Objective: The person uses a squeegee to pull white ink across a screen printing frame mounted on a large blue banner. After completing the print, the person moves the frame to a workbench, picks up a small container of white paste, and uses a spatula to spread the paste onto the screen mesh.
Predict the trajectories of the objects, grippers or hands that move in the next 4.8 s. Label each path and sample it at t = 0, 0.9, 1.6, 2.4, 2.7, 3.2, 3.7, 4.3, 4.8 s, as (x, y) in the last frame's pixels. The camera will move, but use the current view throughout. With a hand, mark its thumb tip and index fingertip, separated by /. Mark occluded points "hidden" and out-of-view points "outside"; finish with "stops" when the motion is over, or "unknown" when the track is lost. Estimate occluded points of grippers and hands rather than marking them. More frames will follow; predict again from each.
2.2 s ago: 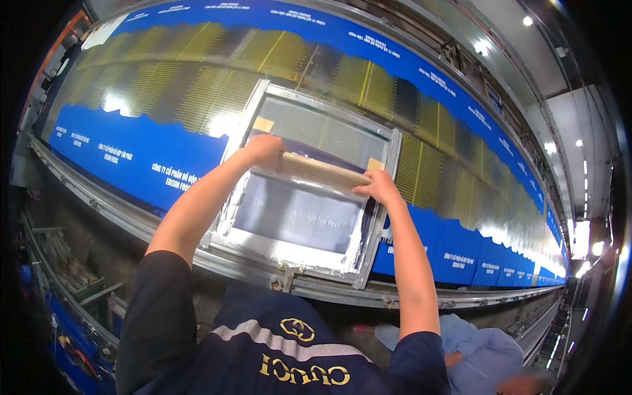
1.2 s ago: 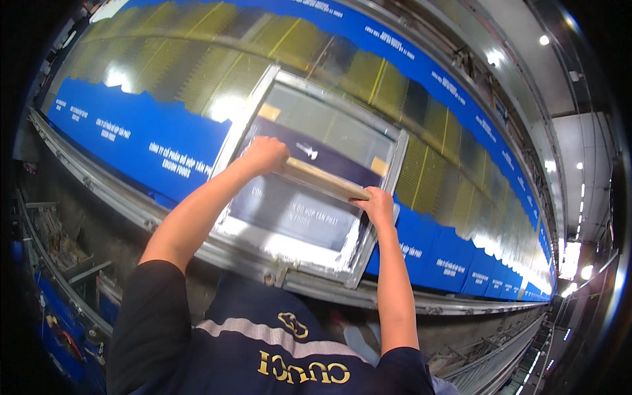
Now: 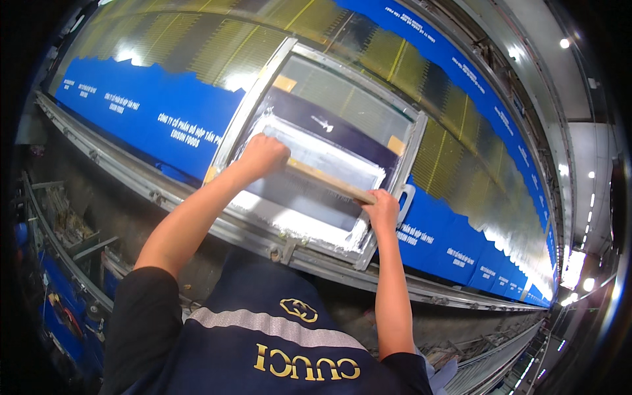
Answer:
wooden squeegee: (322, 179) (311, 200) (330, 142) (250, 186) (191, 162) (193, 142) (221, 82) (188, 149) (170, 189)
aluminium screen printing frame: (320, 154) (320, 154) (322, 140) (281, 122) (225, 104) (220, 109) (206, 113) stops
left hand: (280, 167)/(277, 160) (299, 199)/(285, 179) (305, 142)/(311, 133) (224, 184)/(220, 171) (163, 162)/(161, 152) (163, 134)/(164, 131) (189, 83)/(197, 65) (163, 142)/(165, 128) (138, 171)/(149, 164)
right hand: (359, 202)/(366, 195) (337, 210)/(355, 208) (407, 172)/(407, 168) (389, 148)/(389, 143) (324, 125)/(326, 122) (316, 125)/(321, 120) (257, 105)/(277, 92) (224, 166)/(240, 158) (217, 214)/(212, 197)

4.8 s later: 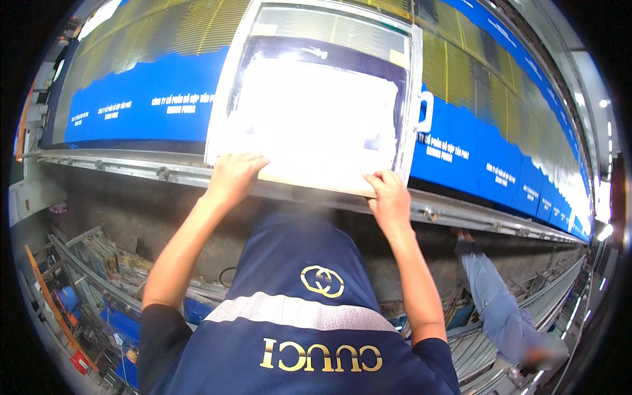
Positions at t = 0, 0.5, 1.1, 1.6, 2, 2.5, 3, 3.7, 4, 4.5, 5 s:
wooden squeegee: (310, 181) (335, 66) (325, 94) (327, 105) (323, 105) (330, 75) (317, 145) (329, 109) (325, 68) (320, 99) (270, 140)
aluminium screen printing frame: (318, 91) (318, 91) (318, 91) (318, 91) (318, 91) (318, 91) (318, 91) (318, 91) (318, 91) (319, 90) (278, 73)
left hand: (250, 172)/(267, 159) (288, 71)/(291, 57) (277, 98)/(278, 85) (279, 107)/(279, 96) (277, 109)/(277, 98) (283, 77)/(282, 70) (275, 139)/(270, 128) (315, 118)/(292, 102) (317, 78)/(294, 61) (287, 99)/(307, 89) (243, 147)/(248, 134)
right hand: (375, 192)/(368, 176) (382, 90)/(391, 79) (375, 117)/(388, 108) (374, 125)/(386, 116) (374, 122)/(386, 112) (376, 91)/(388, 84) (372, 153)/(376, 144) (387, 95)/(385, 95) (422, 98)/(430, 93) (423, 88)/(421, 84) (403, 64)/(400, 59)

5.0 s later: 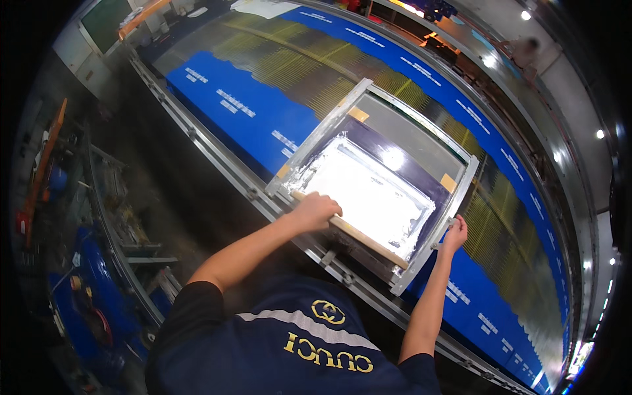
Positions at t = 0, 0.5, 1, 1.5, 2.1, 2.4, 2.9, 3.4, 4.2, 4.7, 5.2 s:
wooden squeegee: (349, 230) (287, 186) (292, 180) (338, 131) (310, 162) (285, 183) (328, 143) (295, 179) (317, 161) (338, 137) (314, 162)
aluminium screen printing frame: (375, 184) (322, 146) (318, 154) (317, 146) stops
left hand: (326, 222)/(336, 216) (263, 177)/(270, 166) (258, 164)/(266, 162) (307, 124)/(315, 114) (278, 148)/(282, 143) (254, 160)/(265, 160) (294, 127)/(303, 123) (265, 154)/(274, 154) (283, 144)/(289, 142) (304, 128)/(312, 121) (283, 144)/(289, 141)
right hand: (456, 220)/(456, 215) (406, 193)/(406, 191) (402, 188)/(403, 187) (365, 157)/(379, 148) (336, 189)/(349, 188) (325, 215)/(324, 204) (356, 172)/(367, 170) (330, 209)/(335, 202) (344, 188)/(354, 187) (362, 166)/(376, 165) (343, 191)/(352, 187)

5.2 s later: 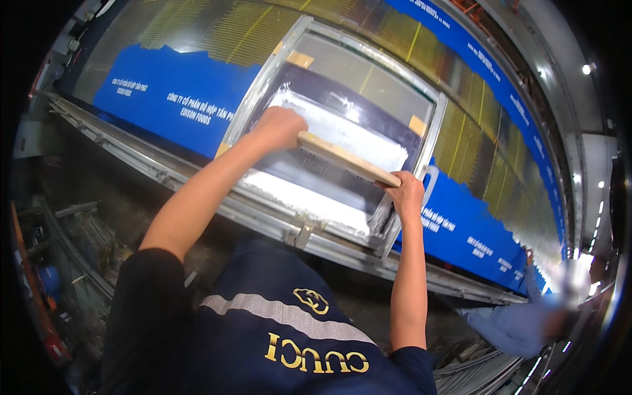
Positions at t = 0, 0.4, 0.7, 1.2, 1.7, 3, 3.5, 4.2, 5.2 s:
wooden squeegee: (341, 157) (327, 170) (330, 171) (352, 131) (335, 171) (233, 104) (249, 72) (190, 162) (225, 114)
aluminium screen printing frame: (334, 138) (334, 138) (334, 138) (343, 133) (343, 133) (248, 88) (239, 90) stops
left hand: (293, 142)/(299, 136) (306, 173)/(295, 155) (319, 176)/(309, 150) (338, 134)/(334, 114) (304, 165)/(315, 159) (198, 100)/(201, 95) (213, 75)/(215, 65) (155, 144)/(167, 138) (190, 106)/(194, 99)
right hand: (381, 185)/(390, 178) (364, 200)/(383, 195) (358, 190)/(377, 189) (433, 170)/(438, 169) (443, 160)/(443, 155) (343, 111)/(347, 111) (282, 95)/(299, 89) (242, 184)/(235, 169) (265, 135)/(276, 129)

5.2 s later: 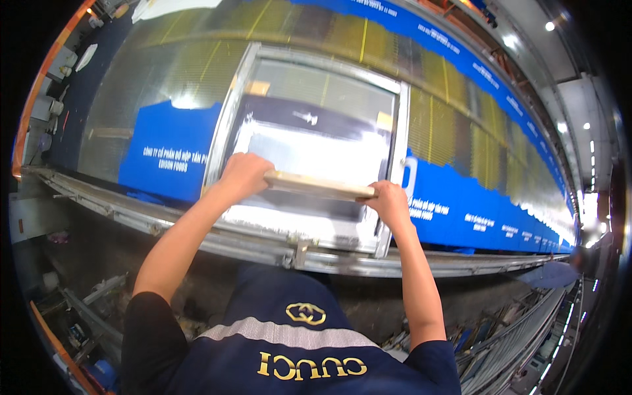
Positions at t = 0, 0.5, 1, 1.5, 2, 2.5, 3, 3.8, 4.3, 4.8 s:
wooden squeegee: (315, 185) (310, 189) (330, 131) (299, 217) (300, 191) (311, 157) (305, 205) (201, 204) (212, 134) (222, 130)
aluminium screen printing frame: (309, 150) (309, 150) (309, 150) (309, 150) (309, 150) (308, 147) (310, 147) (215, 135) (217, 132) (210, 137)
left hand: (267, 180)/(268, 172) (262, 184)/(268, 175) (284, 136)/(284, 121) (254, 207)/(259, 199) (291, 201)/(272, 182) (297, 159)/(293, 148) (273, 203)/(288, 194) (166, 204)/(170, 196) (179, 146)/(177, 136) (186, 139)/(184, 128)
right hand: (362, 199)/(370, 191) (360, 204)/(366, 193) (371, 155)/(386, 150) (355, 225)/(357, 216) (335, 206)/(359, 200) (406, 160)/(411, 157) (418, 148)/(419, 143) (320, 135)/(320, 130) (316, 135)/(324, 128) (263, 152)/(280, 141)

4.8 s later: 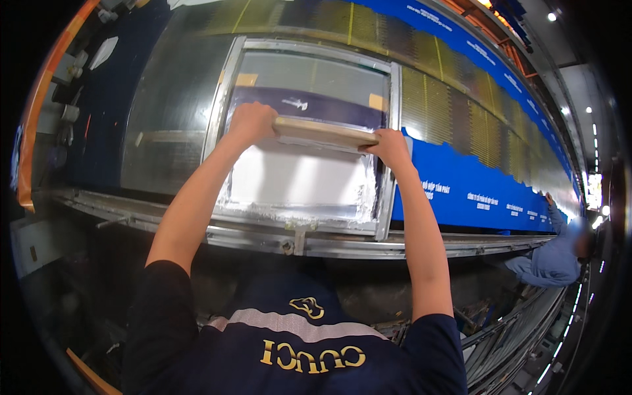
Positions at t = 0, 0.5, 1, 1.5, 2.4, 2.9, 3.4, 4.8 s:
wooden squeegee: (317, 131) (301, 214) (316, 119) (305, 179) (320, 130) (309, 174) (293, 173) (297, 210)
left hand: (274, 140)/(269, 128) (244, 211)/(259, 204) (265, 130)/(268, 114) (254, 178)/(256, 168) (266, 136)/(270, 128) (257, 172)/(262, 167) (295, 185)/(274, 171) (263, 213)/(284, 197)
right hand: (360, 154)/(373, 143) (359, 219)/(354, 208) (365, 142)/(377, 135) (358, 187)/(364, 179) (369, 149)/(381, 141) (361, 184)/(368, 175) (332, 188)/(356, 179) (415, 122)/(412, 114)

